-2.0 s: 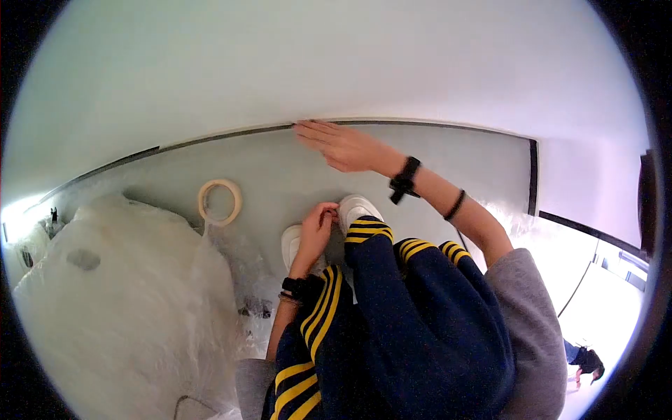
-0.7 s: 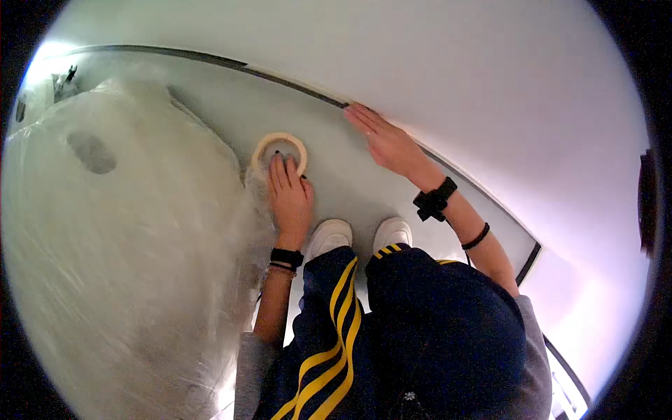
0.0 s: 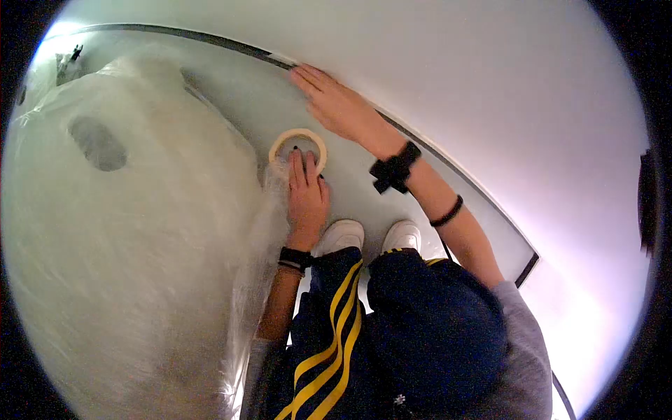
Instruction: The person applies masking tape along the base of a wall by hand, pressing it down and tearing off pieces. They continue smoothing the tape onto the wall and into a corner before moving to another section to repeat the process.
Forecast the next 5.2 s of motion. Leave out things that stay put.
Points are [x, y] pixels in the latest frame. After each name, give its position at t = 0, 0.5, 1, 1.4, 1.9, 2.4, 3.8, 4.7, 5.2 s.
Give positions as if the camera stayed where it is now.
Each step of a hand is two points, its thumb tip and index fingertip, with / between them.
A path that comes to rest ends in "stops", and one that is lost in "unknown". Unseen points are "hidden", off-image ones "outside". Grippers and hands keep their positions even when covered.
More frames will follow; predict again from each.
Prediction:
roll of cream masking tape: [297, 154] [369, 205] [480, 299] [470, 296] [464, 291] [461, 269] [478, 270] [471, 271] [476, 280]
left hand: [319, 178]/[308, 153] [379, 228]/[375, 208] [495, 343]/[507, 309] [465, 310]/[470, 295] [455, 295]/[457, 293] [468, 294]/[474, 283] [472, 282]/[478, 280] [461, 280]/[467, 277] [469, 283]/[470, 280]
right hand: [320, 101]/[296, 71] [495, 238]/[502, 216] [498, 289]/[499, 280] [468, 273]/[464, 263] [465, 271]/[460, 265] [469, 260]/[464, 253] [464, 234]/[468, 217] [462, 248]/[469, 232] [469, 283]/[462, 272]

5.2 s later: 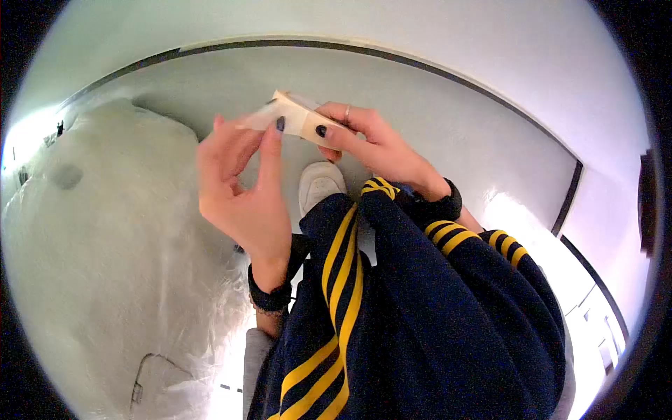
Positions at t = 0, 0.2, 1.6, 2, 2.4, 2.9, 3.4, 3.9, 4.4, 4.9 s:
roll of cream masking tape: [310, 121] [282, 128] [297, 118] [297, 130] [333, 96] [405, 88] [388, 126] stops
short strip of masking tape: hidden hidden hidden hidden [309, 136] [214, 145] [314, 105] [367, 69] [354, 79] [364, 63]
left hand: [276, 131]/[253, 119] [233, 148]/[193, 138] [275, 144]/[275, 141] [285, 152]/[290, 145] [291, 147]/[301, 131] [201, 166]/[197, 144] [291, 112]/[298, 87] [319, 80]/[301, 65] [333, 79]/[331, 76] [334, 65]/[332, 61]
right hand: [325, 141]/[305, 126] [285, 152]/[279, 133] [297, 138]/[298, 126] [301, 129]/[303, 124] [326, 104]/[336, 98] [395, 105]/[398, 101] [315, 110]/[310, 92] [375, 74]/[379, 70] [370, 84]/[370, 78] [381, 72]/[383, 68]

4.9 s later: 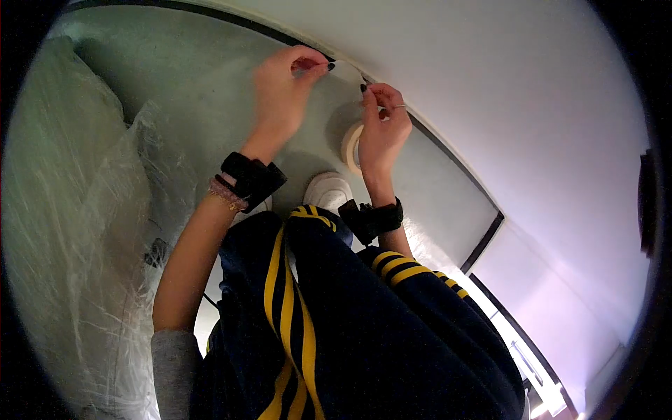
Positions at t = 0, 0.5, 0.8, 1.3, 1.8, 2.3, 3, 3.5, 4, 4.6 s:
short strip of masking tape: [348, 73] [349, 71] [342, 67] [345, 73] [336, 59] [326, 55] [329, 52] [333, 67] stops
left hand: [323, 63]/[321, 57] [326, 63]/[322, 59] [323, 57]/[319, 57] [325, 60]/[321, 58] [324, 50]/[315, 45] [249, 84]/[242, 85] [272, 131]/[265, 129] [276, 135]/[267, 135] [271, 135]/[262, 132] [270, 137]/[261, 137]
right hand: [367, 89]/[370, 86] [368, 88]/[368, 91] [364, 82]/[364, 85] [370, 85]/[369, 85] [364, 78]/[367, 81] [354, 98]/[339, 63] [346, 83]/[314, 38] [403, 130]/[398, 101] [338, 85]/[321, 54] [356, 100]/[338, 65]

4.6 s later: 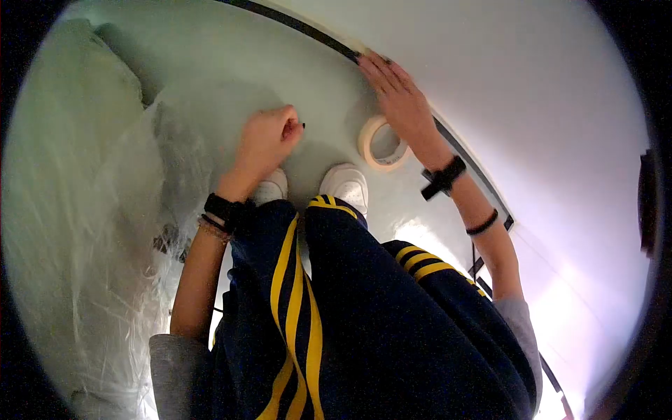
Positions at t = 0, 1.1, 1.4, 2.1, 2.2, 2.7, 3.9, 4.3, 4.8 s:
roll of cream masking tape: [384, 143] [384, 143] [384, 143] [384, 143] [384, 143] [384, 143] [384, 143] [383, 146] [390, 172]
left hand: [298, 124]/[289, 123] [299, 125]/[291, 123] [300, 126]/[293, 124] [319, 143]/[311, 140] [325, 149]/[318, 146] [313, 128]/[305, 126] [365, 167]/[359, 157] [385, 160]/[389, 155] [414, 152]/[410, 161]
right hand: [380, 94]/[365, 60] [391, 108]/[385, 64] [397, 119]/[392, 75] [396, 109]/[384, 67] [395, 114]/[383, 74] [403, 115]/[399, 71] [378, 123]/[372, 86] [454, 191]/[457, 171] [430, 217]/[446, 197]

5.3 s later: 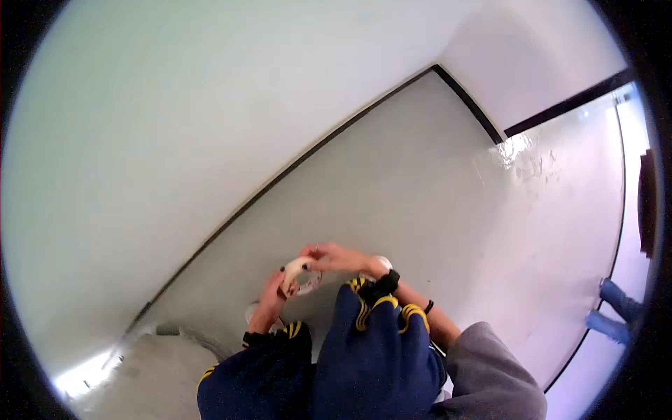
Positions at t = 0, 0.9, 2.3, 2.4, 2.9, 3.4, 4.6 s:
roll of cream masking tape: [301, 276] [414, 214] [408, 165] [410, 159] [412, 159] [446, 128] [452, 178]
left hand: [278, 265]/[292, 273] [443, 167]/[448, 198] [457, 155]/[474, 127] [466, 138]/[475, 110] [453, 95]/[471, 107] [515, 82]/[516, 96] [469, 136]/[479, 145]
right hand: [310, 263]/[301, 258] [494, 211]/[469, 217] [448, 131]/[432, 148] [444, 135]/[427, 149] [481, 103]/[473, 82] [526, 123]/[513, 115] [484, 155]/[478, 156]

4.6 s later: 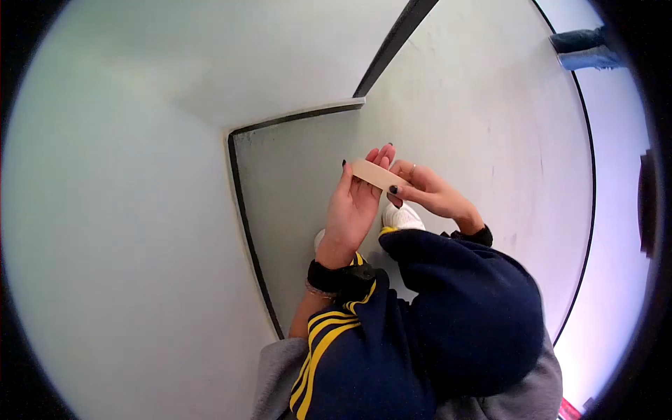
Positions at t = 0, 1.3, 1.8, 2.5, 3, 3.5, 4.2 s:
roll of cream masking tape: [377, 176] [364, 250] [373, 263] [371, 270] [376, 273] [362, 249] [301, 263]
left hand: [351, 150]/[378, 139] [352, 264]/[347, 254] [360, 267]/[353, 261] [359, 278]/[355, 259] [355, 269]/[355, 262] [321, 276]/[329, 270] [281, 281]/[274, 278]
right hand: [402, 174]/[391, 174] [371, 245]/[346, 230] [378, 261]/[353, 251] [378, 259]/[343, 250] [379, 260]/[349, 252] [361, 215]/[347, 210] [309, 251]/[290, 245]

